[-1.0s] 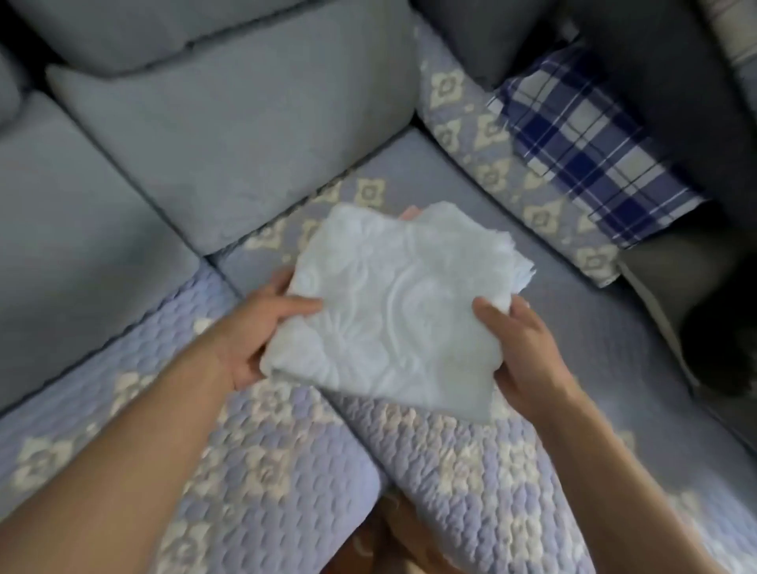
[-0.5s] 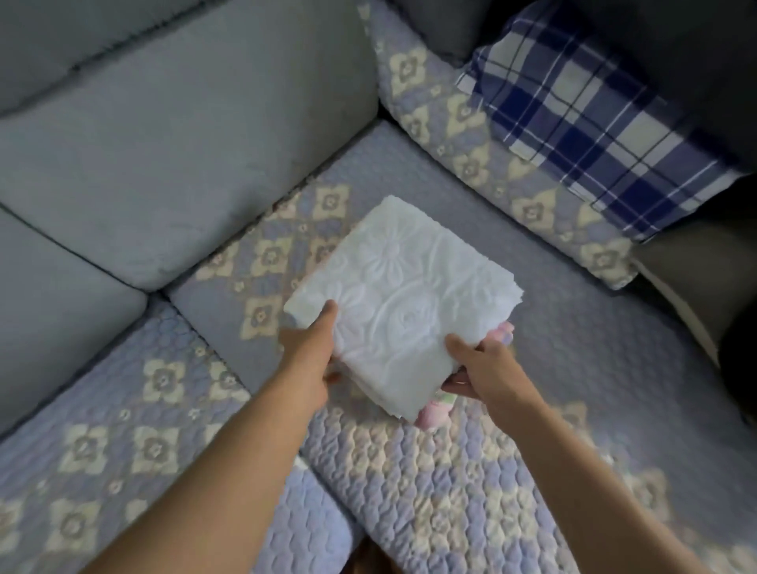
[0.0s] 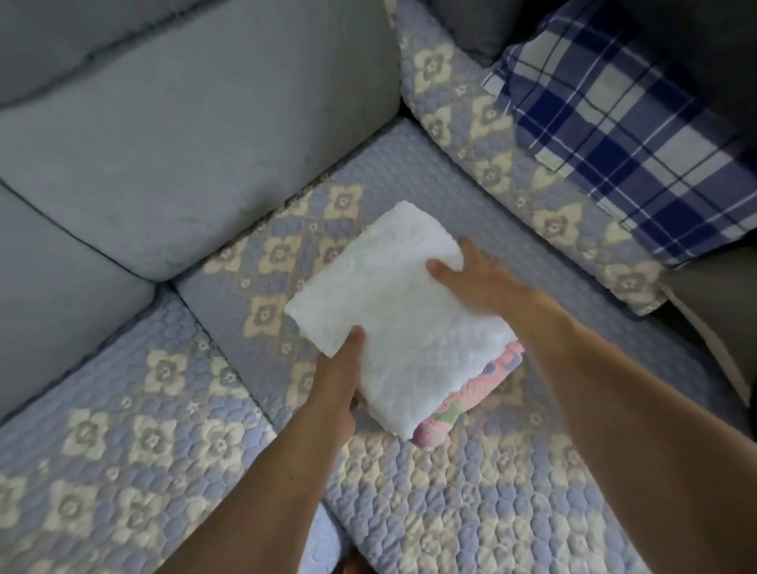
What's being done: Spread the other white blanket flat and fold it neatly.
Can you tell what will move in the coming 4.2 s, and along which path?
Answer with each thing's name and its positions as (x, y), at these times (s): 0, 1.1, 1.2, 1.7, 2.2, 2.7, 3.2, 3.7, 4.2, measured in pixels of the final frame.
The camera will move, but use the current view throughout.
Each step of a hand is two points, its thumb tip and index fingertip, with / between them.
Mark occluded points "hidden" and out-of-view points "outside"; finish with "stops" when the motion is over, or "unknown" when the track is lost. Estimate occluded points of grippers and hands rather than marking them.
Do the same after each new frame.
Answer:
white embossed folded blanket: (396, 317) outside outside hidden hidden hidden hidden outside outside
pink patterned folded blanket: (466, 396) outside hidden hidden hidden hidden outside outside outside
left hand: (362, 327)/(358, 331) outside unknown
right hand: (421, 259)/(453, 242) outside outside unknown

